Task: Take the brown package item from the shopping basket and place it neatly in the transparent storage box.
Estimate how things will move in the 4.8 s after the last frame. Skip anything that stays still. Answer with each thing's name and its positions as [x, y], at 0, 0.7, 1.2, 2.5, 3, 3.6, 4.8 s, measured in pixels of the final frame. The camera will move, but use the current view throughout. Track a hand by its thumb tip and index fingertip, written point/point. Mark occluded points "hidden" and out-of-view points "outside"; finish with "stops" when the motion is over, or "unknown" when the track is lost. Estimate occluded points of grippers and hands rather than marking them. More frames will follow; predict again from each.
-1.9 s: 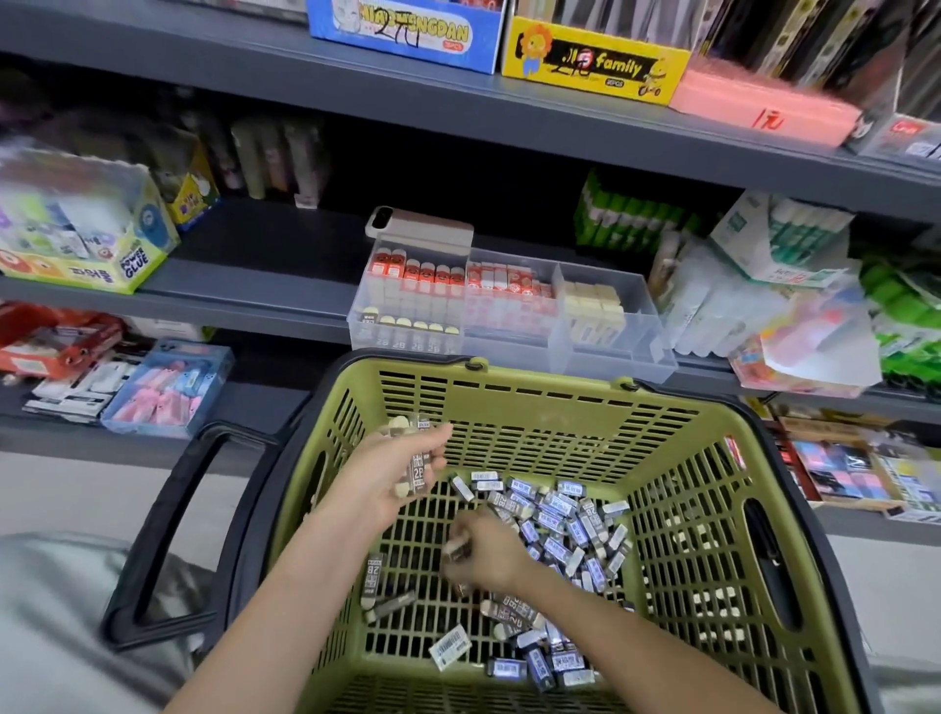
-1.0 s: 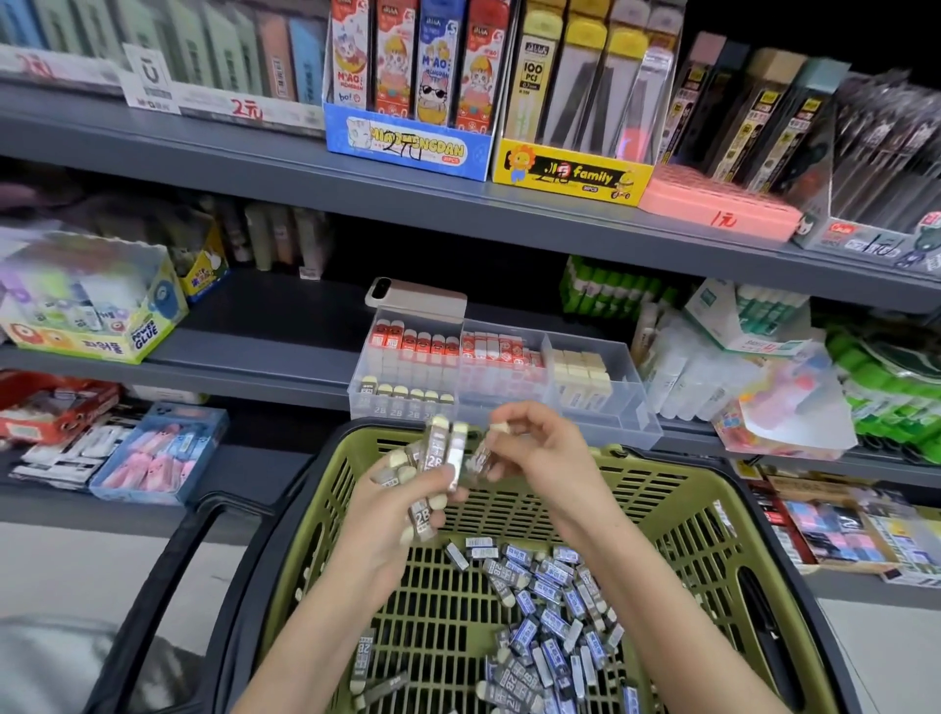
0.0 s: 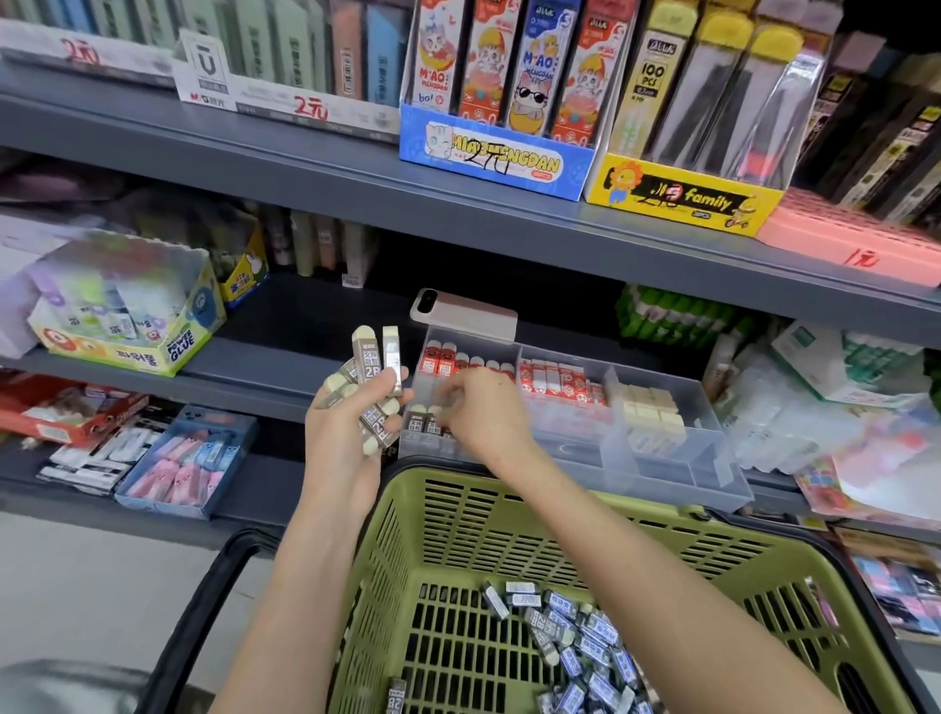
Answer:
first bunch of brown 2B erasers: [366, 386] [352, 387] [370, 388] [377, 406] [370, 413] [371, 408] [380, 409]
left hand: [396, 375]/[383, 360] [385, 377]/[362, 365] [408, 382]/[384, 369] [399, 373]/[401, 374] [375, 379]/[381, 362] [376, 371]/[392, 357] [387, 369]/[395, 362]
right hand: [447, 397]/[437, 385] [458, 389]/[472, 389] [451, 366]/[440, 373] [413, 400]/[428, 423] [491, 392]/[497, 382] [478, 418]/[474, 411] [487, 407]/[491, 379]

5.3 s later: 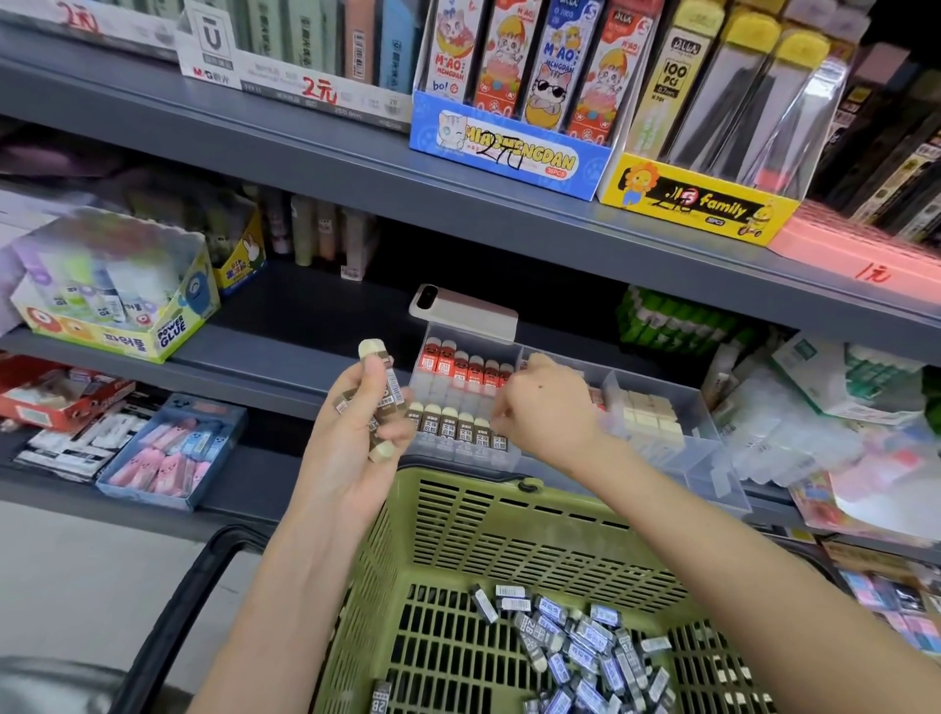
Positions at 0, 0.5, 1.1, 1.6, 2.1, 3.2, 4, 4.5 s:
first bunch of brown 2B erasers: [378, 400] [382, 409] [347, 406] [365, 396] [466, 366] hidden hidden hidden
second bunch of brown 2B erasers: hidden hidden hidden hidden hidden hidden [527, 625] [398, 570]
left hand: [379, 361]/[391, 369] [445, 382]/[438, 385] [329, 380]/[339, 361] [338, 369]/[368, 354] [397, 381]/[412, 355] [399, 454]/[405, 412] [453, 598]/[470, 569] [408, 526]/[419, 518]
right hand: [491, 405]/[487, 408] [443, 358]/[442, 375] [427, 384]/[422, 397] [383, 388]/[391, 428] [475, 350]/[468, 343] [522, 547]/[523, 538] [512, 634]/[547, 669] outside/[395, 712]

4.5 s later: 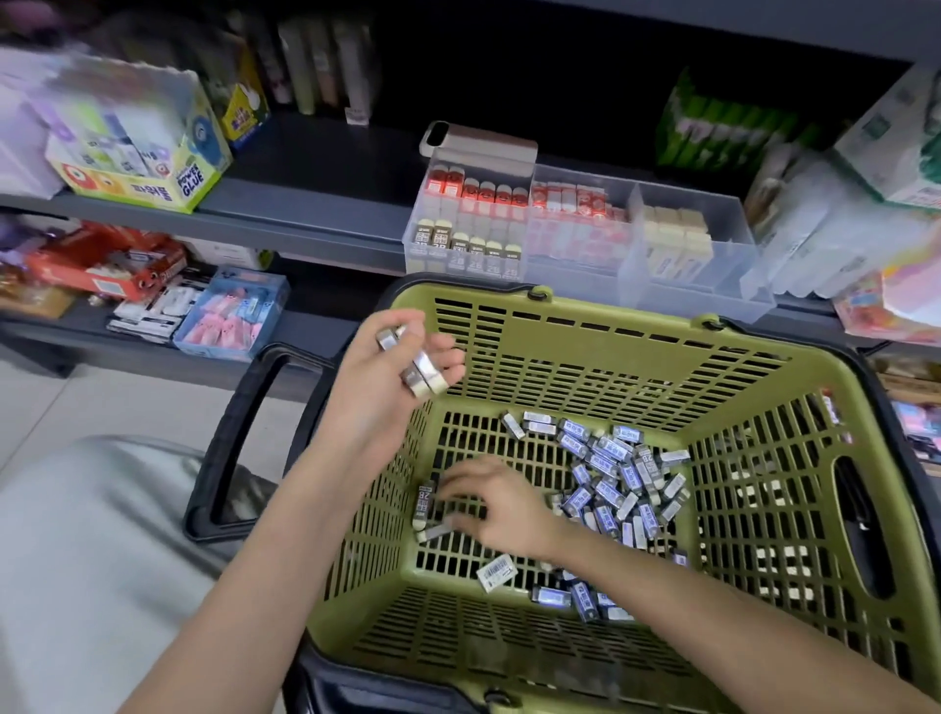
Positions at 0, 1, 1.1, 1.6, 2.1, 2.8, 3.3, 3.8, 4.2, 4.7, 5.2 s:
second bunch of brown 2B erasers: [413, 364] [507, 425] [495, 420] [499, 422] [545, 452] [519, 399] [514, 396] [554, 321] [594, 269] [597, 265] [586, 271]
cream eraser with barcode: [497, 573] [497, 573] [497, 573] [497, 573] [497, 573] [497, 573] [521, 505] [790, 233] [736, 228] [717, 245] [716, 251]
left hand: [418, 328]/[428, 319] [536, 389]/[522, 384] [529, 394]/[515, 384] [535, 381]/[527, 384] [577, 404]/[585, 425] [550, 363]/[551, 361] [545, 359]/[546, 357] [593, 280]/[597, 285] [642, 225]/[634, 241] [638, 233]/[640, 242] [628, 231]/[632, 246]
right hand: [440, 514]/[433, 493] [549, 428]/[550, 429] [553, 508]/[576, 503] [553, 537]/[567, 498] [529, 435]/[556, 416] [519, 579]/[503, 539] [523, 517]/[520, 498] [797, 236]/[801, 215] [738, 213]/[728, 186] [719, 221]/[717, 249] [686, 190]/[678, 202]

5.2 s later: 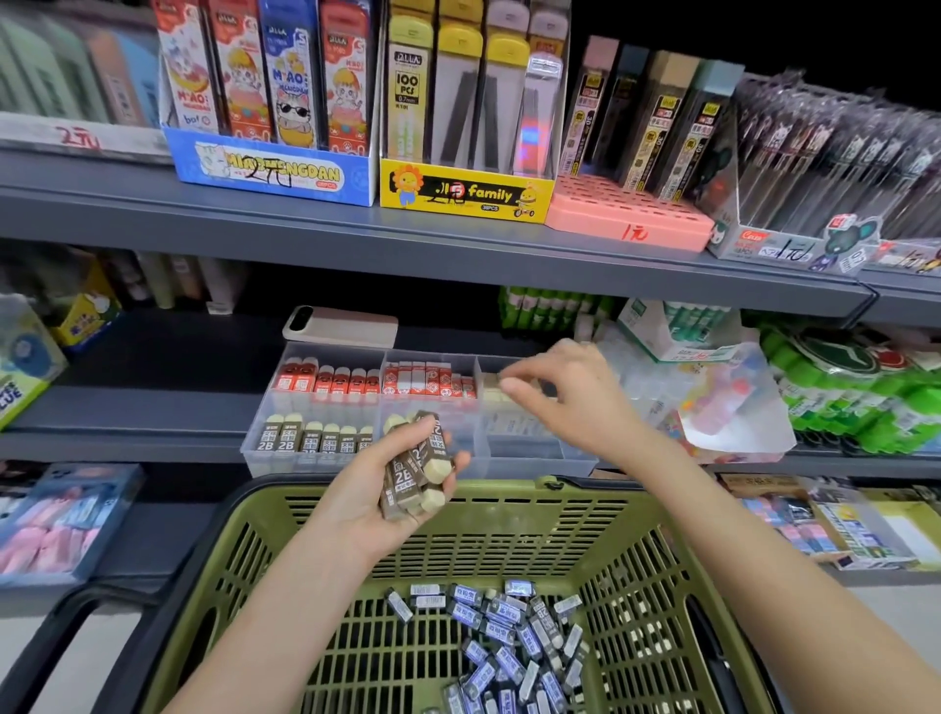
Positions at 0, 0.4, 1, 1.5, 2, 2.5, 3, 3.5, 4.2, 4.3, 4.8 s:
second bunch of brown 2B erasers: [415, 470] [349, 452] [198, 436] [212, 437] [231, 461] [216, 455] [230, 458] [226, 466] [235, 467] [243, 465] [227, 458]
left hand: [444, 431]/[456, 437] [385, 423]/[373, 406] [184, 383]/[192, 396] [200, 391]/[215, 391] [209, 392]/[258, 394] [157, 394]/[231, 423] [180, 393]/[261, 411] [169, 402]/[234, 427] [186, 397]/[240, 426] [213, 400]/[241, 422] [210, 401]/[232, 407]
right hand: [497, 381]/[499, 384] [384, 449]/[389, 439] [306, 405]/[317, 421] [298, 410]/[303, 409] [298, 366]/[314, 403] [322, 401]/[336, 427] [227, 462]/[219, 411] [346, 424]/[343, 396] [339, 431]/[340, 395] [342, 420]/[340, 396] [253, 466]/[255, 430]

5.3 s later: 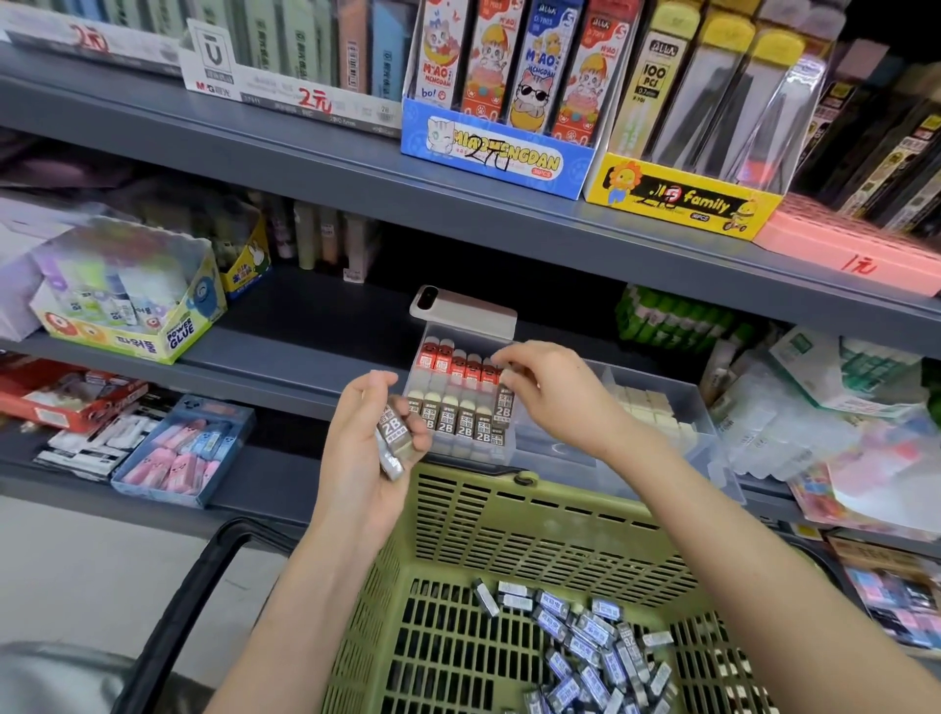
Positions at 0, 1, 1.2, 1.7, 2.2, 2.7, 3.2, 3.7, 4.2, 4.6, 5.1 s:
second bunch of brown 2B erasers: [391, 440] [402, 436] [394, 430] [354, 432] [371, 433] [354, 447] [356, 418] [377, 399] [442, 427] [473, 392] [468, 410]
left hand: [385, 377]/[401, 378] [387, 372]/[411, 395] [357, 361]/[395, 380] [303, 375]/[342, 381] [327, 367]/[375, 376] [329, 367]/[351, 403] [345, 388]/[348, 373] [358, 369]/[379, 370] [433, 386]/[465, 372] [400, 396]/[412, 368] [415, 412]/[421, 388]
right hand: [504, 370]/[492, 357] [388, 441]/[400, 425] [412, 438]/[408, 450] [404, 400]/[428, 422] [385, 430]/[377, 421] [458, 366]/[457, 370] [440, 392]/[440, 387] [400, 403]/[402, 393] [426, 432]/[426, 417] [454, 399]/[472, 406] [461, 400]/[471, 390]

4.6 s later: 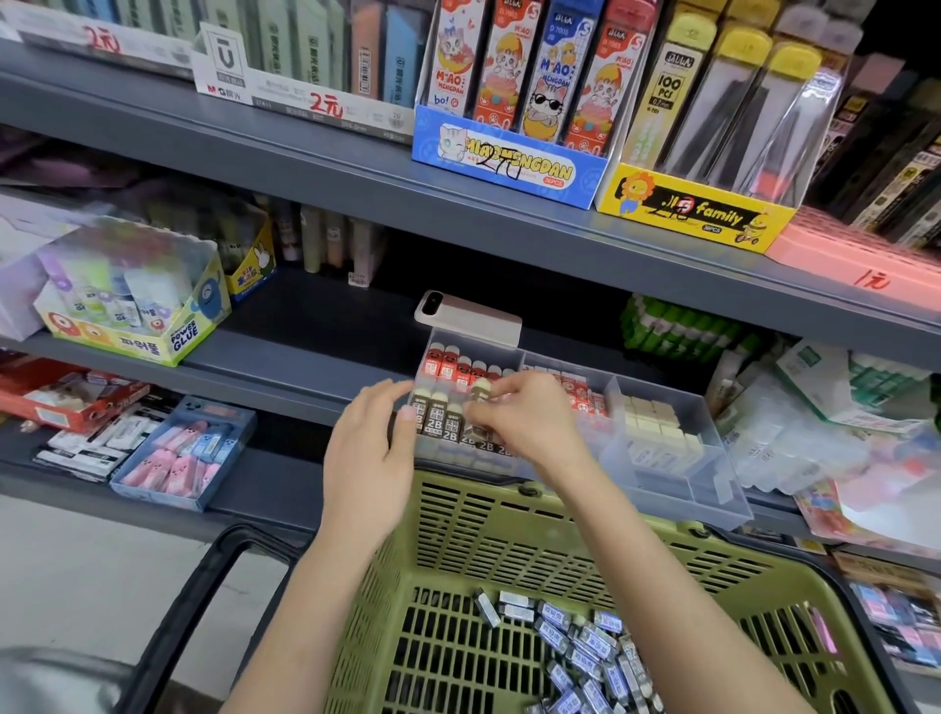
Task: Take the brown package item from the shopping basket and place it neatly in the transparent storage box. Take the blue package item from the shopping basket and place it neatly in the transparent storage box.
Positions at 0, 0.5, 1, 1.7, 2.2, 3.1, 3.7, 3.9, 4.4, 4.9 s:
second bunch of brown 2B erasers: [478, 400] [474, 419] [453, 415] stops
third bunch of brown 2B erasers: hidden hidden hidden [641, 664] [522, 637] [531, 676] [559, 680] [558, 680] [518, 641] [516, 611]
left hand: [405, 403]/[417, 376] [420, 420]/[426, 395] [528, 557]/[543, 550] [560, 700]/[572, 653] [555, 646]/[541, 629] [571, 666]/[562, 661] [607, 673]/[582, 668] [606, 678]/[590, 659] [560, 597]/[557, 622] [557, 595]/[551, 582]
right hand: [459, 407]/[477, 414] [467, 409]/[477, 399] [663, 685]/[655, 698] [617, 684]/[629, 637] [534, 701]/[531, 664] [654, 701]/[649, 693] [594, 681]/[592, 638] [601, 682]/[594, 664] outside outside

